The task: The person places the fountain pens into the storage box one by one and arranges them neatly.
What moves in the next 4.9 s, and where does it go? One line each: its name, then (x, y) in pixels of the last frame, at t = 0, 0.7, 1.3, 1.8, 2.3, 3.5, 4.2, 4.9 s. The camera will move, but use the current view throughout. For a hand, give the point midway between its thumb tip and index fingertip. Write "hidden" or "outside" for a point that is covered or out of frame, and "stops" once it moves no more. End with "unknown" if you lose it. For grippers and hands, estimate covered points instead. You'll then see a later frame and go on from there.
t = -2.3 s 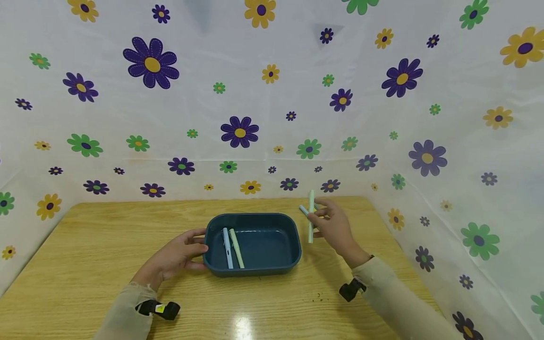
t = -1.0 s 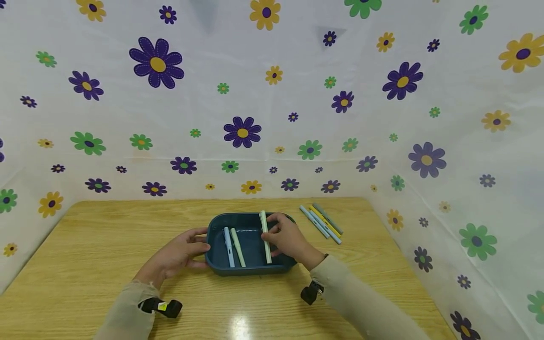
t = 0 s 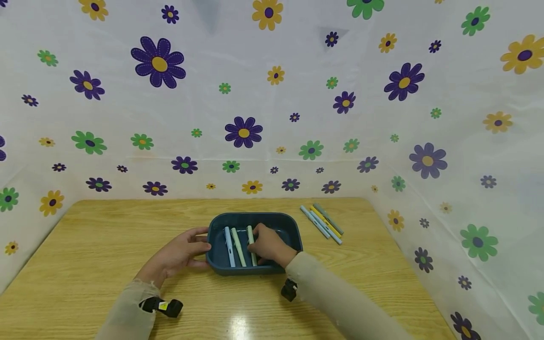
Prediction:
grey-green fountain pen: (329, 219) (329, 219) (329, 219) (329, 219) (329, 218) (336, 224) (346, 227) (345, 232)
right hand: (252, 239) (250, 240) (297, 203) (339, 222) (336, 226) (338, 219) (345, 229) (338, 224)

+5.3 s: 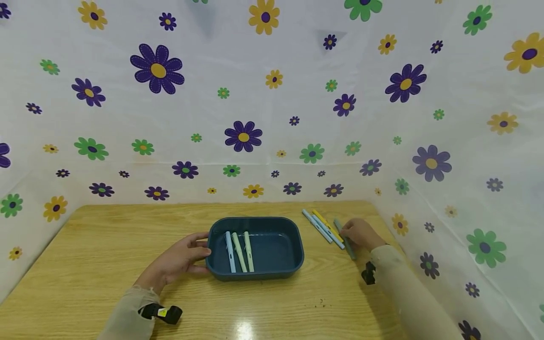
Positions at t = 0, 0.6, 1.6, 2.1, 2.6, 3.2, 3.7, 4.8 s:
grey-green fountain pen: (345, 240) (345, 239) (356, 242) (357, 238) (361, 227) (338, 221) (306, 223) (274, 237)
right hand: (341, 232) (342, 235) (352, 235) (353, 226) (358, 213) (338, 207) (307, 209) (275, 223)

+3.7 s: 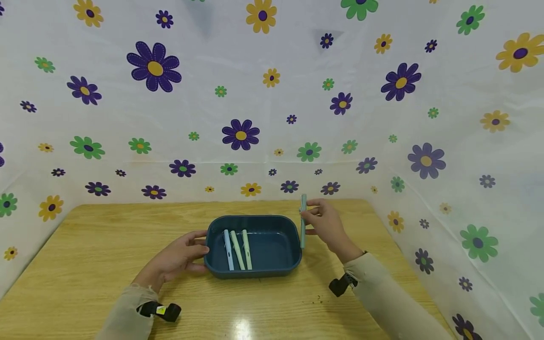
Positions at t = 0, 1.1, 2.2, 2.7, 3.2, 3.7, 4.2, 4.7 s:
grey-green fountain pen: (303, 221) (272, 235) (259, 247) (254, 248) stops
right hand: (304, 207) (273, 221) (260, 240) (255, 243) (252, 244) (257, 239) (316, 207) (332, 222)

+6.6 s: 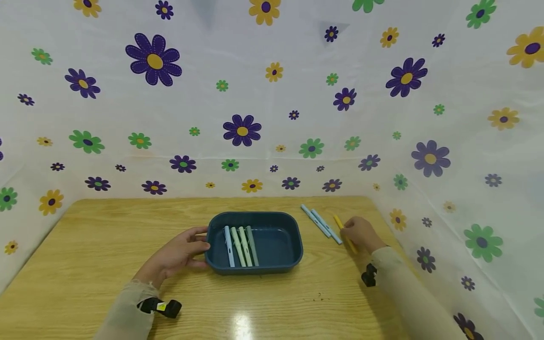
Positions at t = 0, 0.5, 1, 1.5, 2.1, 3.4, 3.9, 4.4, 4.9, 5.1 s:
yellow fountain pen: (345, 234) (348, 238) (347, 238) (345, 239) (345, 239) (353, 218) (344, 220) (335, 223) (325, 222) (317, 223)
right hand: (343, 229) (347, 229) (342, 231) (342, 235) (341, 233) (351, 202) (344, 203) (335, 207) (323, 207) (316, 208)

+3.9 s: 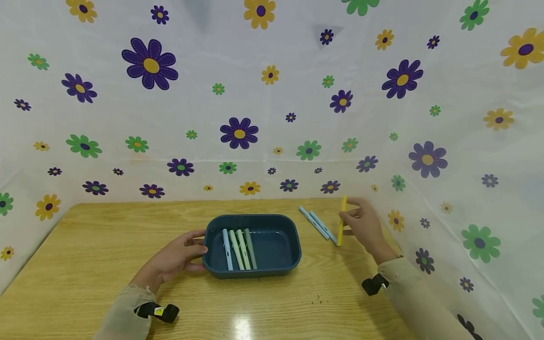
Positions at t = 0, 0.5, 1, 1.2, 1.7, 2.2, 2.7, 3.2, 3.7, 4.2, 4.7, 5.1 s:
yellow fountain pen: (342, 222) (333, 224) (323, 224) (315, 225) (281, 236) (265, 245) (261, 247) stops
right hand: (342, 205) (332, 208) (321, 208) (313, 210) (281, 222) (266, 236) (261, 240) (257, 241) (263, 237) (322, 212) (326, 224) (326, 228)

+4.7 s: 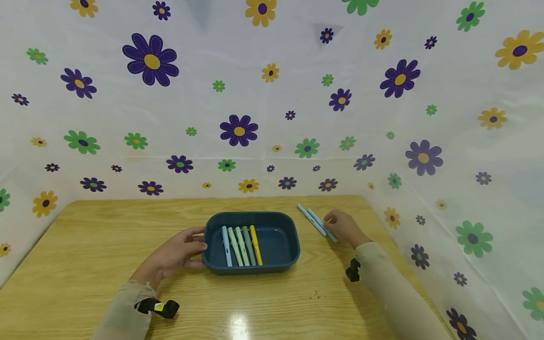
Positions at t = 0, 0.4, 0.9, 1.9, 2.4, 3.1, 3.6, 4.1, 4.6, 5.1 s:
light blue fountain pen: (322, 225) (323, 225) (324, 225) (332, 232) (333, 232) (349, 240) (352, 241) (350, 243) (348, 243) (343, 227)
right hand: (324, 222) (324, 225) (325, 226) (331, 223) (328, 224) (344, 234) (347, 236) (344, 235) (341, 231) (341, 212)

